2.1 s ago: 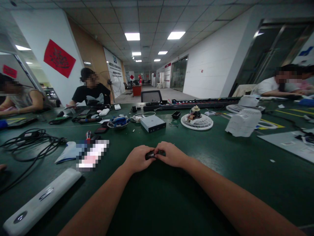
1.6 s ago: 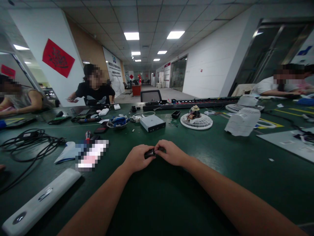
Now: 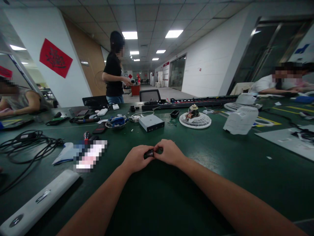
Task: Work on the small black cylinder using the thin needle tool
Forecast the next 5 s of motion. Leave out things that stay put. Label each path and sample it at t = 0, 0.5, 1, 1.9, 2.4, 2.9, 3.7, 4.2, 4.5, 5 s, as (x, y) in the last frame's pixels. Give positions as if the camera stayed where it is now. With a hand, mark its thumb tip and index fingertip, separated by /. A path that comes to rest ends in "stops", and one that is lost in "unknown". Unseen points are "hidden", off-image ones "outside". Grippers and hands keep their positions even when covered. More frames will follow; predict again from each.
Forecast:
small black cylinder: (149, 153) (148, 152) (148, 152) (147, 151) (145, 146) (145, 146) stops
thin needle tool: hidden (171, 140) hidden hidden (173, 140) (159, 139) (156, 140) stops
left hand: (152, 158)/(156, 150) (152, 156)/(155, 148) (153, 156)/(154, 148) (152, 154)/(152, 146) (148, 149)/(148, 141) (148, 150)/(149, 140) stops
right hand: (154, 154)/(154, 153) (155, 152)/(154, 151) (155, 150)/(154, 150) (154, 152)/(150, 152) (160, 146)/(151, 142) (162, 134)/(159, 135) (159, 136)/(157, 138) stops

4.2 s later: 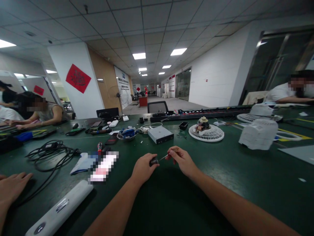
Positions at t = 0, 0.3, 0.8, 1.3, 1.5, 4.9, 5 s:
small black cylinder: (154, 161) (154, 161) (154, 161) (155, 162) (152, 161) (145, 152) (145, 152)
thin needle tool: (167, 155) (167, 154) (167, 153) (167, 156) (181, 148) (141, 158) (141, 158)
right hand: (168, 150)/(167, 153) (170, 149)/(168, 152) (168, 150)/(168, 153) (170, 150)/(169, 154) (177, 147)/(175, 149) (192, 156)/(195, 158) (190, 156)/(193, 157)

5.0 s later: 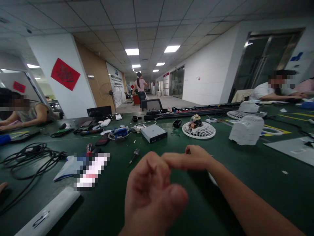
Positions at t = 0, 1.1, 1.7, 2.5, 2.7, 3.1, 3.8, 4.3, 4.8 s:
small black cylinder: (136, 153) hidden (149, 168) (148, 167) (149, 168) (149, 166) (148, 170) (147, 168) (150, 177)
thin needle tool: (132, 159) hidden hidden hidden hidden (174, 158) hidden hidden hidden
left hand: (184, 177)/(178, 179) (152, 149)/(150, 145) (150, 170)/(155, 164) (151, 172)/(153, 162) (151, 172)/(153, 161) (151, 170)/(151, 163) (154, 175)/(154, 166) (153, 173)/(153, 164) (152, 178)/(158, 174)
right hand: (184, 153)/(186, 155) (172, 159)/(172, 159) (157, 162)/(155, 162) (161, 163)/(150, 159) (159, 163)/(151, 158) (161, 165)/(147, 161) (156, 167)/(152, 162) (157, 167)/(152, 166) (157, 175)/(155, 172)

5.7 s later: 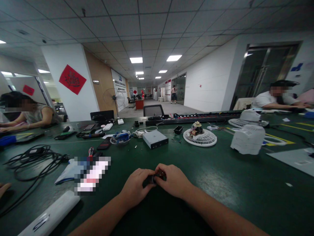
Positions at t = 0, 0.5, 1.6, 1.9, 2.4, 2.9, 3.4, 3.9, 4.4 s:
small black cylinder: (149, 180) (143, 168) (145, 171) (146, 172) (145, 173) (145, 173) (148, 177) (151, 182) (150, 176)
thin needle tool: hidden (174, 157) (160, 162) (160, 166) (176, 156) hidden hidden hidden hidden
small dark cylinder insert: hidden hidden hidden hidden (183, 195) (172, 190) (155, 175) hidden hidden
left hand: (152, 185)/(156, 176) (146, 171)/(146, 161) (148, 175)/(150, 165) (149, 177)/(152, 167) (146, 176)/(148, 166) (146, 177)/(148, 167) (152, 182)/(155, 171) (154, 186)/(158, 176) (152, 181)/(155, 171)
right hand: (156, 178)/(155, 176) (166, 154)/(165, 157) (161, 158)/(160, 162) (161, 158)/(160, 163) (169, 155)/(169, 161) (174, 195)/(174, 190) (157, 175)/(153, 174) (157, 180)/(158, 177) (160, 169)/(157, 166)

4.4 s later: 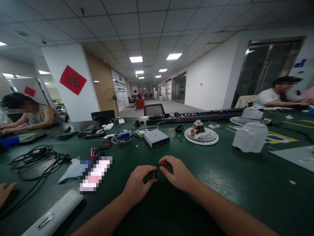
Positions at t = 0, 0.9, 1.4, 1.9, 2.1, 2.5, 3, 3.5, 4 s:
small black cylinder: (152, 175) (149, 170) stops
left hand: (154, 180)/(157, 170) (152, 174)/(153, 163) stops
right hand: (162, 168)/(159, 165) (164, 158)/(162, 162) (163, 159)/(162, 162) (162, 162)/(162, 164) (161, 164)/(160, 165) (164, 159)/(163, 162) stops

